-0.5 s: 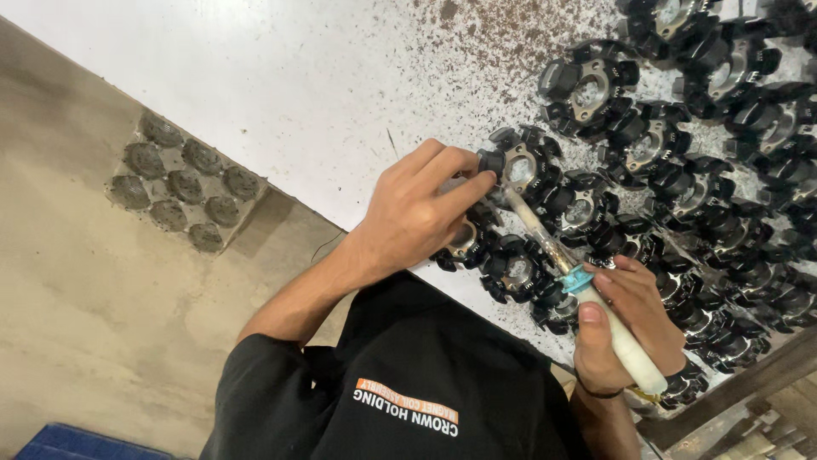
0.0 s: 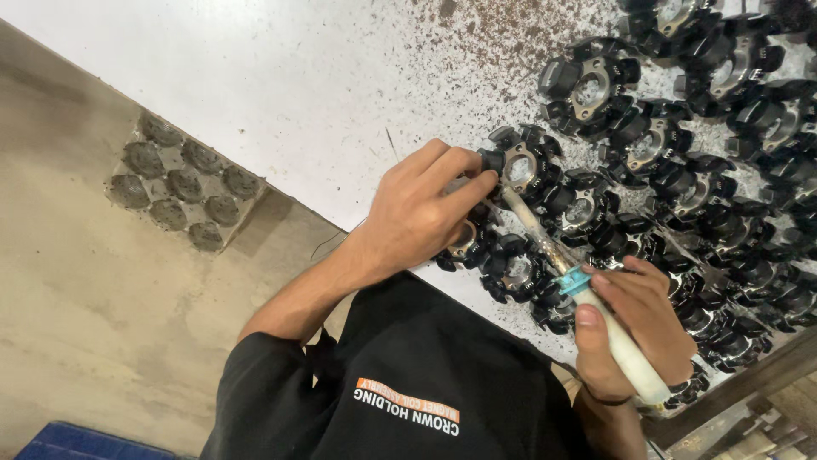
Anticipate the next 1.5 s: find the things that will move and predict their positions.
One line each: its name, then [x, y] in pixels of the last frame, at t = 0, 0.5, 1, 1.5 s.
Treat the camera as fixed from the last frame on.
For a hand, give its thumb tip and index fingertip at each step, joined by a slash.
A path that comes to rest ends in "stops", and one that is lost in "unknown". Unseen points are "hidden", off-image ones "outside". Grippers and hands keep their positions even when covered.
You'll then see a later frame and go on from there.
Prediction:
soldering iron with white handle and teal collar: [581, 287] [583, 284] [562, 284] [582, 287]
left hand: [461, 206]/[488, 175] [460, 204]/[488, 176] [456, 197]/[490, 173] [440, 198]/[466, 176]
right hand: [581, 297]/[595, 276] [590, 295]/[607, 270] [565, 293]/[582, 271] [589, 289]/[599, 265]

